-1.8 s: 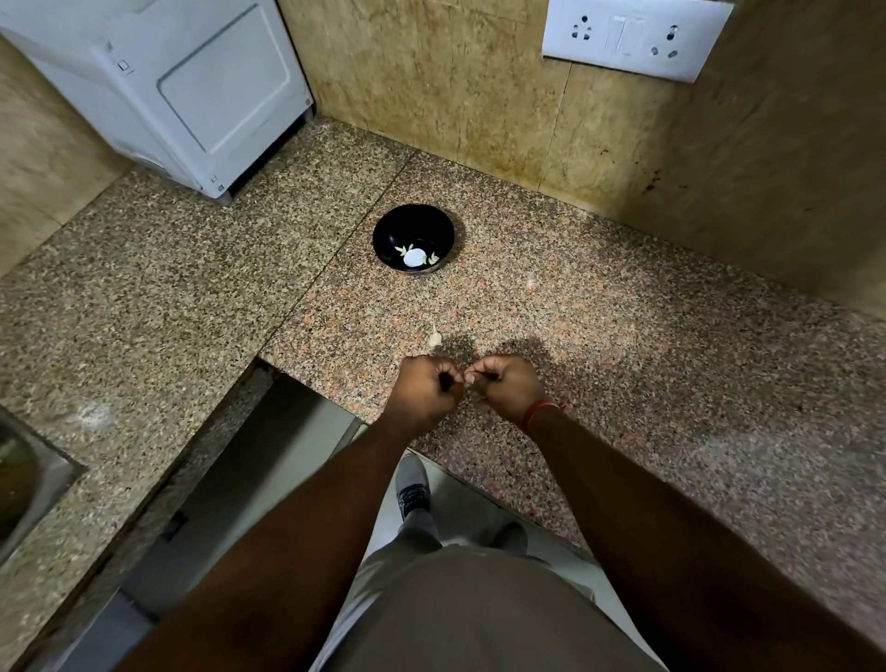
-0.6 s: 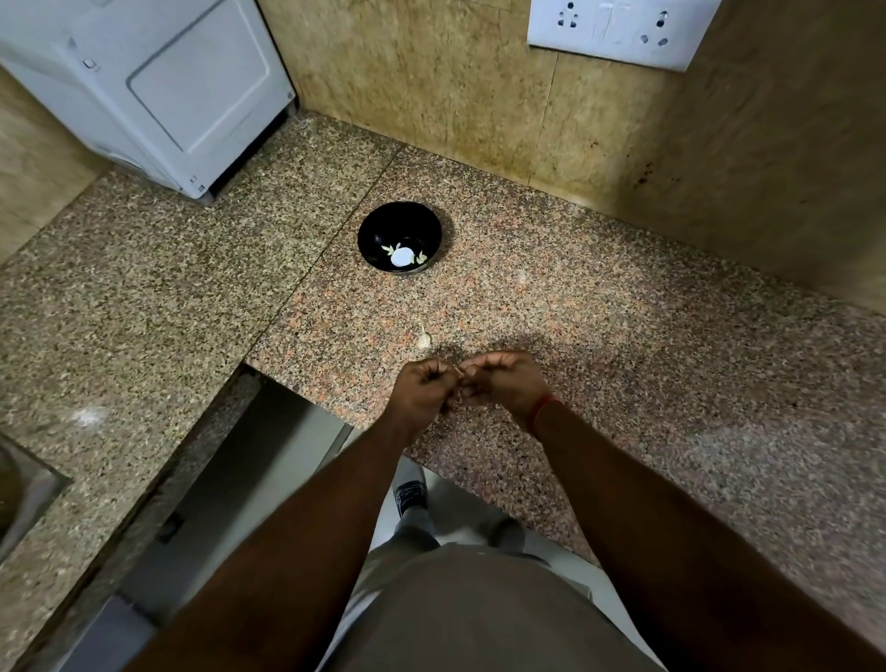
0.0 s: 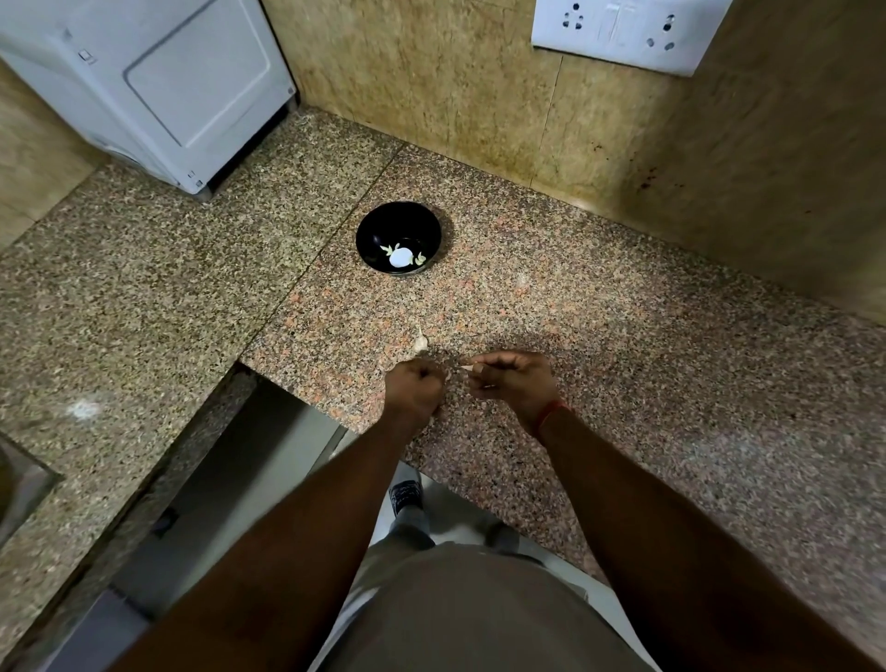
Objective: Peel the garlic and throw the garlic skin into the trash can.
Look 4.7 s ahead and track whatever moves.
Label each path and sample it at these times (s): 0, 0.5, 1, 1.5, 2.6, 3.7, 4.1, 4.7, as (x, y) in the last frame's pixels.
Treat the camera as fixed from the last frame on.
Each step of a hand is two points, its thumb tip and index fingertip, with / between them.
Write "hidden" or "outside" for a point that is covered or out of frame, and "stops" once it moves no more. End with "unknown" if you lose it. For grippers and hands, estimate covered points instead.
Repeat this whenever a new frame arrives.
left hand: (434, 371)/(443, 391) (461, 379)/(464, 384) (458, 379)/(456, 392) (455, 383)/(453, 393) (456, 385)/(451, 396) (460, 375)/(458, 380) (448, 373)/(453, 380) (452, 385)/(456, 398)
right hand: (477, 372)/(473, 366) (476, 380)/(474, 374) (469, 378)/(463, 373) (468, 381)/(462, 377) (470, 385)/(467, 381) (472, 376)/(468, 370) (467, 380)/(465, 370) (471, 391)/(471, 380)

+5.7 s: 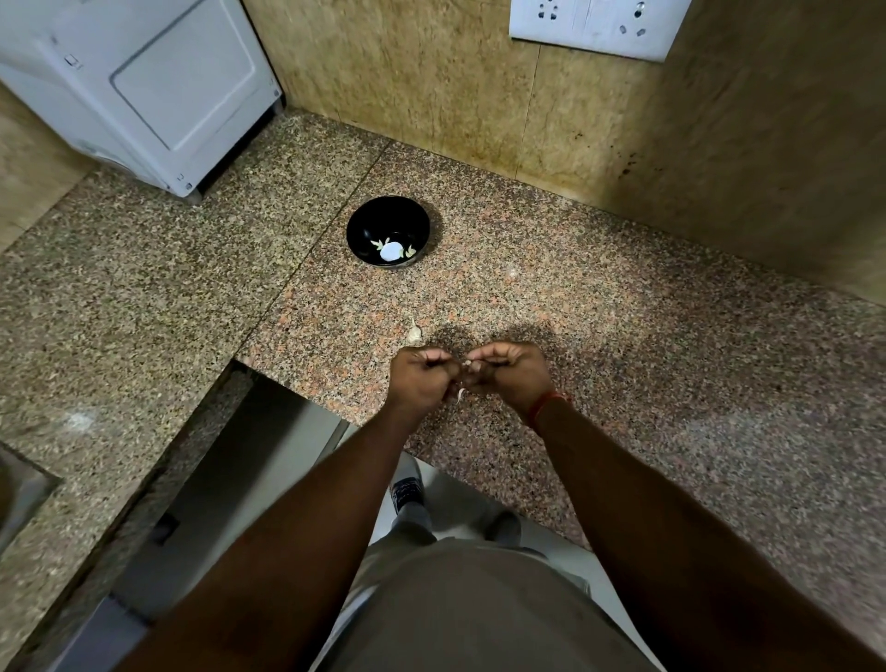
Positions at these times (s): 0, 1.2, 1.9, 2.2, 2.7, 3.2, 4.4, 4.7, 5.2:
small garlic clove: (468, 363) (491, 369) (482, 357) (488, 355) (491, 353) (494, 364) (523, 366) stops
left hand: (453, 371)/(457, 375) (477, 372)/(485, 371) (478, 371)/(479, 369) (484, 369)/(487, 365) (483, 364)/(489, 365) (491, 369)/(493, 377) (472, 394)/(472, 403) (453, 408)/(457, 419) (443, 406)/(445, 419)
right hand: (475, 372)/(471, 363) (497, 374)/(492, 368) (492, 375)/(489, 360) (496, 374)/(496, 358) (503, 366)/(499, 355) (508, 371)/(503, 368) (529, 380)/(525, 372) (500, 409)/(489, 408) (475, 418)/(480, 422)

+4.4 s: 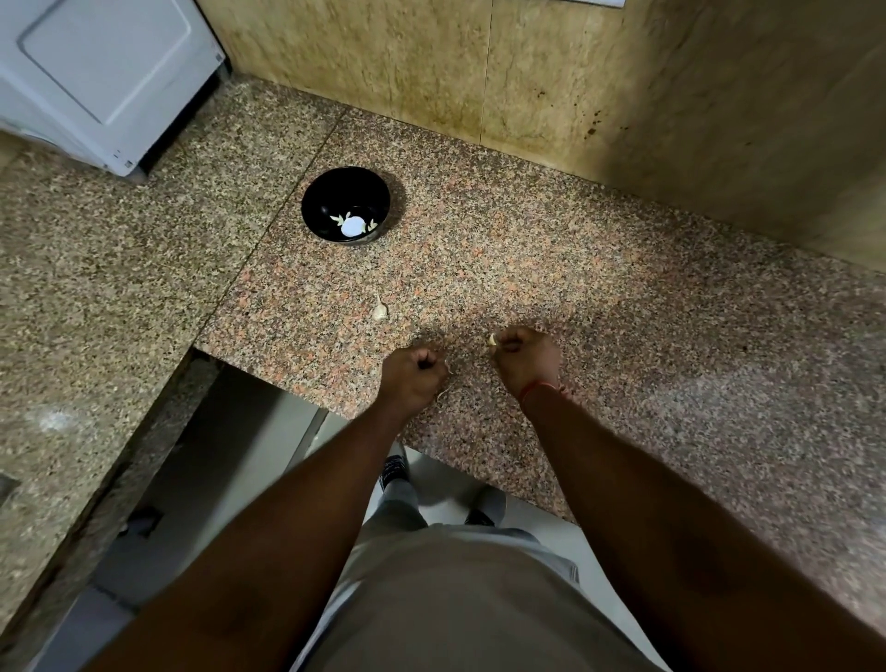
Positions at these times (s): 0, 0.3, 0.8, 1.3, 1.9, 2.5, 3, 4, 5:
bits of garlic skin: hidden (434, 380) hidden hidden hidden hidden hidden (301, 493) outside
left hand: (440, 370)/(439, 380) (421, 386)/(425, 396) (410, 384)/(412, 397) (392, 384)/(392, 385) (402, 365)/(406, 354) (402, 367)/(413, 363) (396, 371)/(398, 375) (303, 490)/(307, 491) outside
right hand: (497, 353)/(493, 345) (469, 384)/(457, 383) (444, 394)/(450, 398) (444, 376)/(442, 381) (439, 367)/(432, 380) (452, 375)/(444, 377) (454, 370)/(447, 375) (330, 466)/(325, 471) outside

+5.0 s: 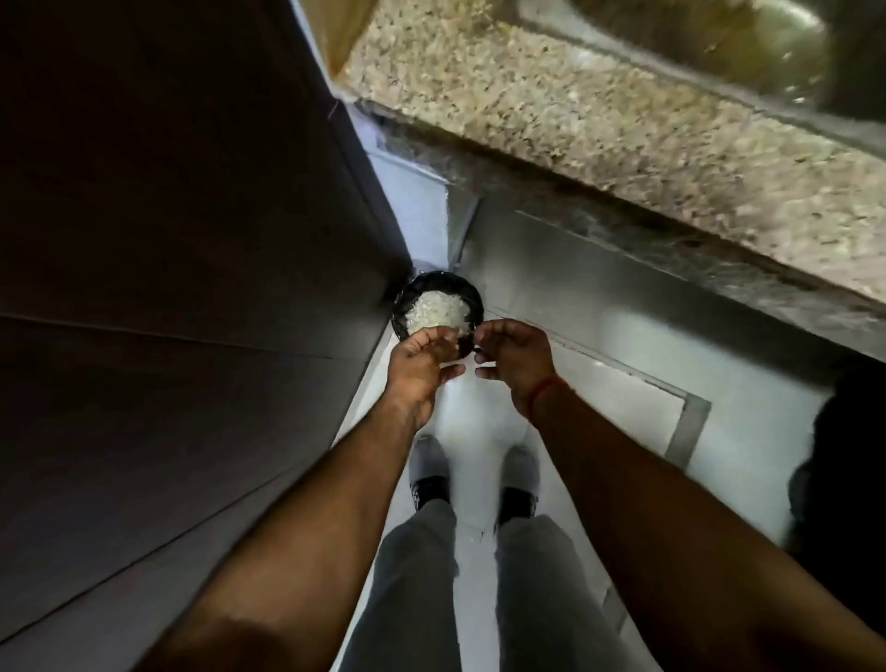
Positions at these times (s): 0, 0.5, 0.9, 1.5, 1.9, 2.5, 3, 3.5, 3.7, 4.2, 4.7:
bits of garlic skin: (461, 341) (441, 330) (442, 331) hidden hidden hidden hidden hidden hidden hidden hidden
left hand: (448, 344)/(453, 339) (435, 333)/(432, 330) (429, 334)/(438, 330) (407, 314)/(436, 316) (441, 340)/(441, 347) (587, 406)/(546, 380) outside outside outside outside outside
right hand: (476, 341)/(475, 338) (452, 331)/(447, 326) (448, 331)/(442, 328) (433, 345)/(432, 327) (457, 349)/(459, 334) (611, 421)/(627, 354) outside outside outside outside outside

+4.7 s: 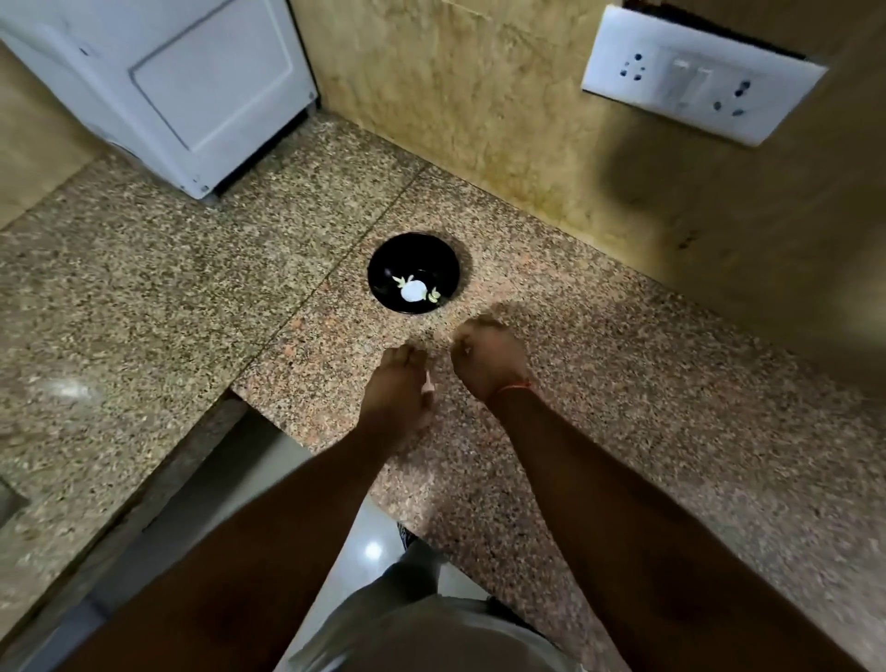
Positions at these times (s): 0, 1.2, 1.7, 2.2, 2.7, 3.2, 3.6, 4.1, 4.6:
partial garlic bulb with stem: (428, 387) (427, 388) (429, 408) (451, 409) (459, 421) (470, 422) (473, 422) (462, 409) (474, 411)
left hand: (425, 402)/(420, 362) (397, 400)/(407, 394) (419, 413)/(423, 407) (446, 416)/(443, 405) (450, 423)/(450, 422) (459, 421)/(461, 433) (460, 424)/(464, 428) (425, 425)/(432, 429) (469, 471)/(467, 467)
right hand: (460, 343)/(462, 349) (425, 400)/(425, 388) (436, 413)/(431, 400) (454, 407)/(451, 394) (462, 416)/(465, 411) (474, 430)/(472, 416) (476, 430)/(477, 417) (469, 415)/(474, 408) (494, 475)/(480, 469)

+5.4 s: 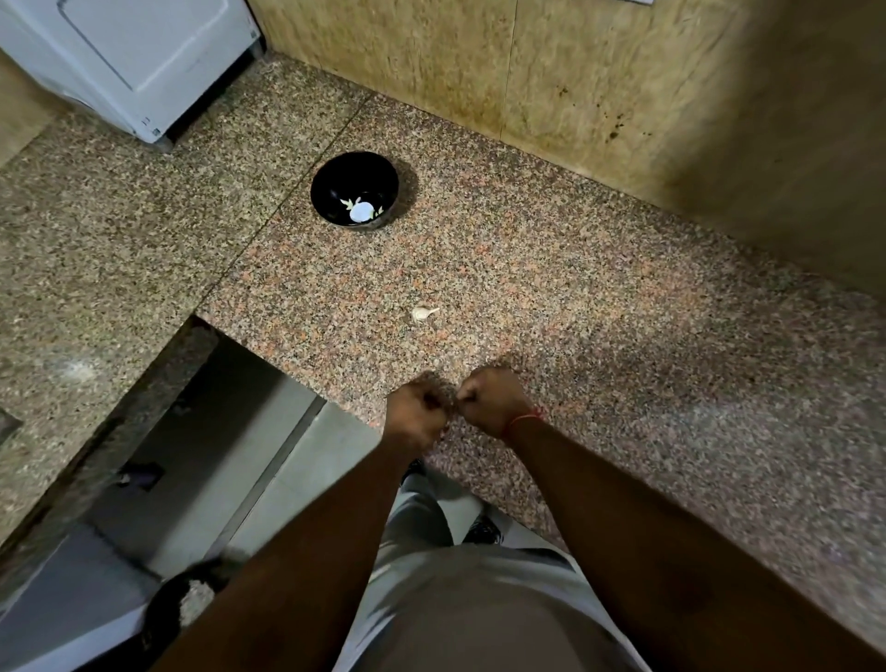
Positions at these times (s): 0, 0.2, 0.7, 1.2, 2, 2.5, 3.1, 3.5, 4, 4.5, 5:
small garlic clove: (455, 402) (455, 403) (457, 403) (456, 403) (448, 395) (453, 370) (440, 368) (442, 376) (444, 386) (438, 375) (430, 374)
left hand: (441, 410)/(446, 413) (442, 412)/(452, 411) (442, 416)/(447, 413) (442, 408)/(442, 413) (442, 409)/(441, 408) (444, 375)/(444, 385) (428, 381)/(433, 380) (399, 400)/(414, 398) (432, 413)/(433, 405) (432, 382)/(429, 384) (419, 379)/(425, 381)
right hand: (465, 403)/(462, 414) (465, 403)/(463, 408) (470, 402)/(460, 409) (468, 404)/(460, 411) (460, 402)/(453, 399) (461, 377)/(456, 365) (453, 376)/(444, 369) (455, 420)/(449, 410) (448, 395)/(443, 379) (448, 380)/(445, 371) (446, 376)/(436, 378)

